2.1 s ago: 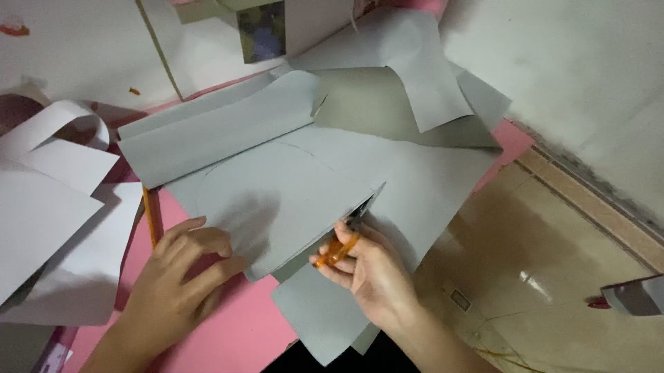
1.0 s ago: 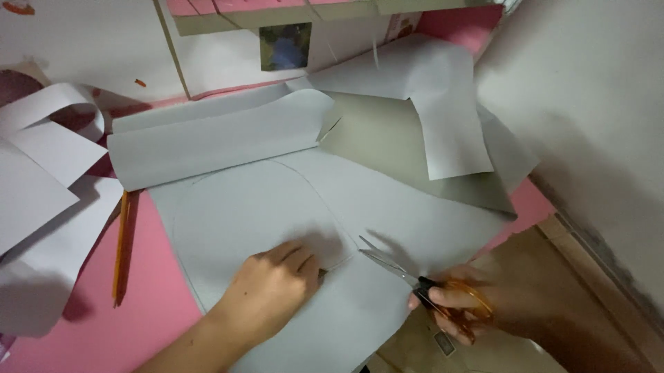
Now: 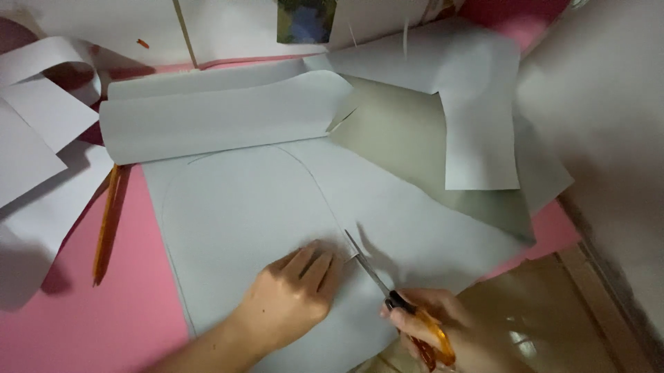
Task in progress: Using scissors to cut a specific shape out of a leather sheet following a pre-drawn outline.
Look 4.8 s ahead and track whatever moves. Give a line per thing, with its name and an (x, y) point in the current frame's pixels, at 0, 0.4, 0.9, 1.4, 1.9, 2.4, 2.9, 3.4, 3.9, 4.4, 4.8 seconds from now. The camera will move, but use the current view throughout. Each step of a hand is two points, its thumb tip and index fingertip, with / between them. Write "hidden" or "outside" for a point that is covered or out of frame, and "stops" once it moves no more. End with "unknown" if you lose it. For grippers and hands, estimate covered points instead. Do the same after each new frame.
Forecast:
orange-handled scissors: (394, 300) (388, 302) (388, 306) (391, 297) (382, 283) (382, 289) (381, 278) (366, 266) (367, 269) (368, 269) (362, 250)
arch-shaped grey leather piece: (254, 223) (250, 222) (250, 221) (249, 222) (248, 222) (246, 221) (246, 222) stops
large grey leather sheet: (353, 171) (347, 170) (345, 168) (346, 169) (343, 171) (342, 170) (340, 172) (339, 168) (338, 169) (338, 165) (335, 162)
right hand: (388, 309)/(382, 324) (378, 318)/(377, 321) (380, 322)/(375, 321) (386, 311)/(376, 316) (376, 298)/(368, 299) (374, 305)/(370, 307) (378, 286)/(366, 296) (356, 279)/(366, 295) (358, 285)/(357, 288) (356, 289)/(359, 290) (357, 270)/(363, 276)

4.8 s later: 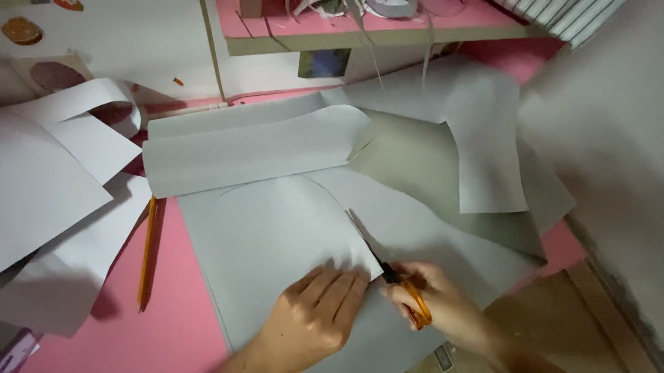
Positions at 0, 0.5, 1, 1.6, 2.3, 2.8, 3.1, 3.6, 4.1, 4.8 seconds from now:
orange-handled scissors: (388, 273) (384, 273) (386, 272) (381, 262) (374, 252) (376, 253) (372, 242) (364, 230) (365, 231) (368, 227)
arch-shaped grey leather piece: (282, 249) (282, 248) (282, 249) (282, 249) (278, 248) (278, 248) (278, 247) (279, 248) (277, 249) (275, 262)
left hand: (352, 284)/(362, 277) (353, 284)/(361, 277) (352, 280)/(360, 278) (354, 285)/(360, 279) (350, 282)/(357, 276) (351, 284)/(357, 275) (354, 283)/(359, 275) (354, 287)/(360, 278) (354, 287)/(359, 279) (346, 280)/(337, 260)
right hand: (384, 292)/(390, 297) (373, 287)/(375, 293) (376, 287)/(370, 284) (371, 276)/(375, 284) (377, 273)/(355, 268) (381, 277)/(359, 273) (369, 252)/(380, 267) (356, 245)/(369, 255) (353, 245)/(354, 255) (357, 241)/(370, 248)

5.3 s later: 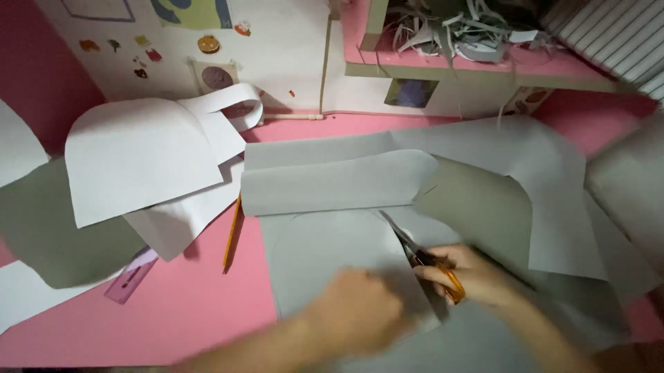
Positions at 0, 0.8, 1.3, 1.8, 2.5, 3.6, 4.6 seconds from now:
orange-handled scissors: (423, 257) (407, 235) (408, 229) (404, 225) (400, 212) (411, 200) (398, 193)
arch-shaped grey leather piece: (332, 264) (332, 264) (332, 264) (332, 264) (332, 264) (332, 264) (326, 236)
large grey leather sheet: (425, 226) (407, 202) (405, 201) (402, 198) (398, 192) (347, 160) (347, 160)
left hand: (404, 322)/(379, 321) (308, 183)/(319, 161) (306, 181)/(317, 159) (304, 182)/(315, 158) (303, 181)/(315, 157) (370, 256)/(377, 244) (395, 301)/(417, 301)
right hand: (412, 270)/(416, 281) (399, 248)/(406, 255) (402, 242)/(405, 249) (398, 238)/(394, 241) (394, 228)/(391, 229) (413, 218)/(410, 220) (400, 207)/(393, 210)

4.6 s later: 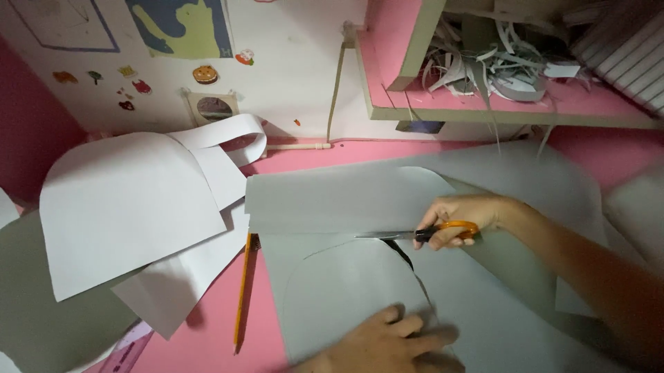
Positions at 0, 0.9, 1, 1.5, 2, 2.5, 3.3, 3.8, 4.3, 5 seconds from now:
orange-handled scissors: (423, 234) (401, 220) (402, 219) (397, 219) (386, 220) (375, 224) (362, 228) (354, 231) (343, 237) (326, 244)
arch-shaped grey leather piece: (355, 300) (339, 284) (338, 282) (345, 288) (344, 289) (350, 294) (350, 294) (349, 295) (344, 297) (337, 303)
left hand: (434, 370)/(459, 370) (398, 342)/(428, 340) (403, 346)/(427, 339) (407, 354)/(422, 345) (402, 349)/(396, 352) (408, 362)/(430, 357) (404, 363)/(411, 360) (408, 360)/(432, 358) (405, 360)/(404, 358) (403, 360)/(410, 358)
right hand: (427, 251)/(417, 252) (410, 227)/(404, 236) (413, 226)/(403, 237) (407, 232)/(402, 237) (394, 235)/(389, 237) (383, 237)/(384, 240) (373, 245)/(372, 243) (368, 251)/(371, 242) (359, 259)/(355, 249) (343, 274)/(349, 248)

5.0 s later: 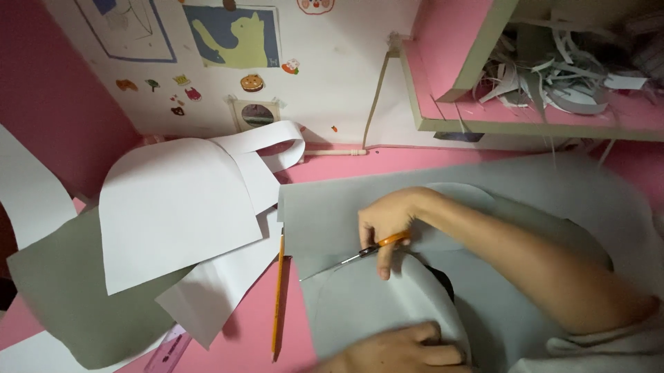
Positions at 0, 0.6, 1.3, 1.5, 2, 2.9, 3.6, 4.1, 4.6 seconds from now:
orange-handled scissors: (367, 251) (373, 266) (358, 268) (356, 267) (452, 213) (561, 248) (536, 206) (447, 212) (433, 224)
arch-shaped grey leather piece: (378, 311) (376, 314) (370, 317) (371, 317) (368, 310) (396, 318) (370, 257) (371, 272) (355, 249)
large grey leather sheet: (342, 216) (342, 216) (342, 216) (342, 216) (342, 216) (486, 237) (475, 173) (486, 205) (486, 205)
left hand: outside outside outside outside outside (352, 299)/(343, 249) (360, 194)/(361, 167) (336, 244)/(315, 204) (331, 205)/(327, 191)
right hand: (384, 282)/(391, 256) (379, 305)/(396, 266) (365, 306)/(379, 270) (366, 303)/(376, 273) (446, 254)/(443, 192) (537, 265)/(558, 218) (507, 207)/(548, 180) (428, 229)/(440, 201) (403, 235)/(418, 216)

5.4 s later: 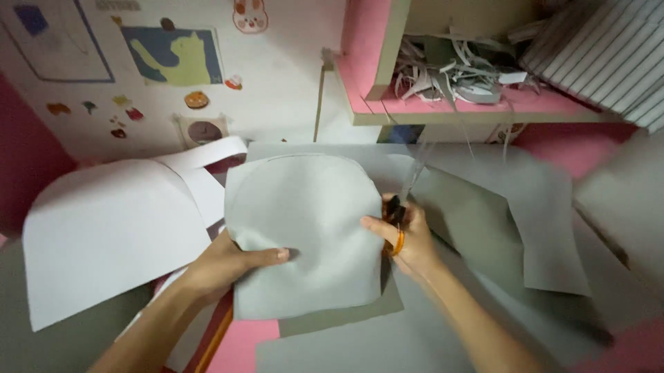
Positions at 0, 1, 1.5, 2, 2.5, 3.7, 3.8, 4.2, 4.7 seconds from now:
orange-handled scissors: (395, 211) (392, 209) (389, 206) (348, 243) (345, 251) stops
arch-shaped grey leather piece: (306, 236) (305, 245) (297, 233) (220, 179) (218, 179) (214, 181) (214, 181) (209, 176) (206, 176)
left hand: (303, 257)/(281, 225) (301, 272)/(308, 235) (291, 244)/(291, 231) (232, 198)/(216, 174) (228, 198)/(213, 165) (227, 200)/(216, 171) (227, 200)/(216, 171) (224, 197)/(210, 170) (219, 198)/(207, 170)
right hand: (359, 223)/(375, 206) (358, 219)/(369, 208) (360, 213)/(366, 190) (329, 256)/(327, 242) (322, 264)/(332, 261) (319, 266)/(337, 264) stops

